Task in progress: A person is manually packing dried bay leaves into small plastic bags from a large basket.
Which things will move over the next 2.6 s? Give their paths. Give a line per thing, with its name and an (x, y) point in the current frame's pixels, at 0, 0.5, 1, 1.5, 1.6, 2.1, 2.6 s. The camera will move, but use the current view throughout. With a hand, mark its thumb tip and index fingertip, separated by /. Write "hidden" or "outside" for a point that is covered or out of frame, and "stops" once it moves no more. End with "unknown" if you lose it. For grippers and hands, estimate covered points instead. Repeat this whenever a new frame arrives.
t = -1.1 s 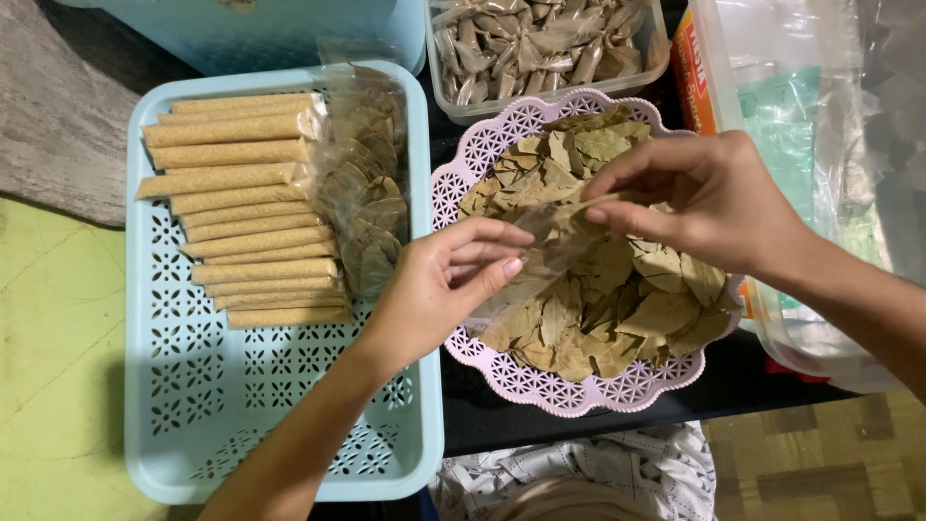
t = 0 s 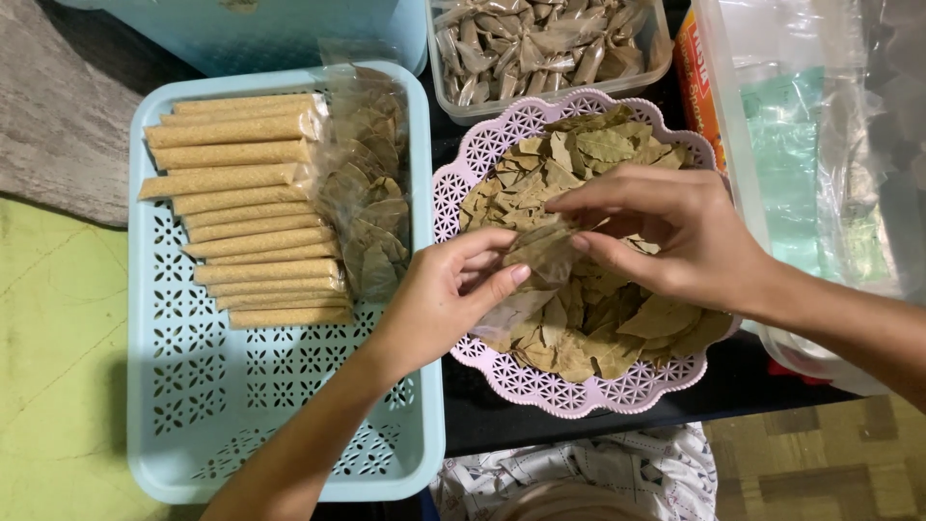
small clear plastic bag: (524, 281) (520, 299) (517, 297) (535, 253) (536, 246) (530, 247) (531, 237)
small bunch of dried bay leaves: (547, 249) (533, 279) (525, 278) (523, 259) (522, 256) (519, 252) (518, 244)
left hand: (521, 280)/(534, 252) (523, 282)/(540, 258) (519, 277)/(533, 240) (518, 277)/(515, 237) (520, 279)/(517, 236) (521, 279)/(515, 232) (517, 275)/(506, 233)
right hand: (577, 238)/(556, 208) (569, 262)/(542, 248) (561, 276)/(530, 250) (625, 171)/(602, 164) (619, 167)/(595, 153) (613, 257)/(582, 224) (616, 207)/(588, 171)

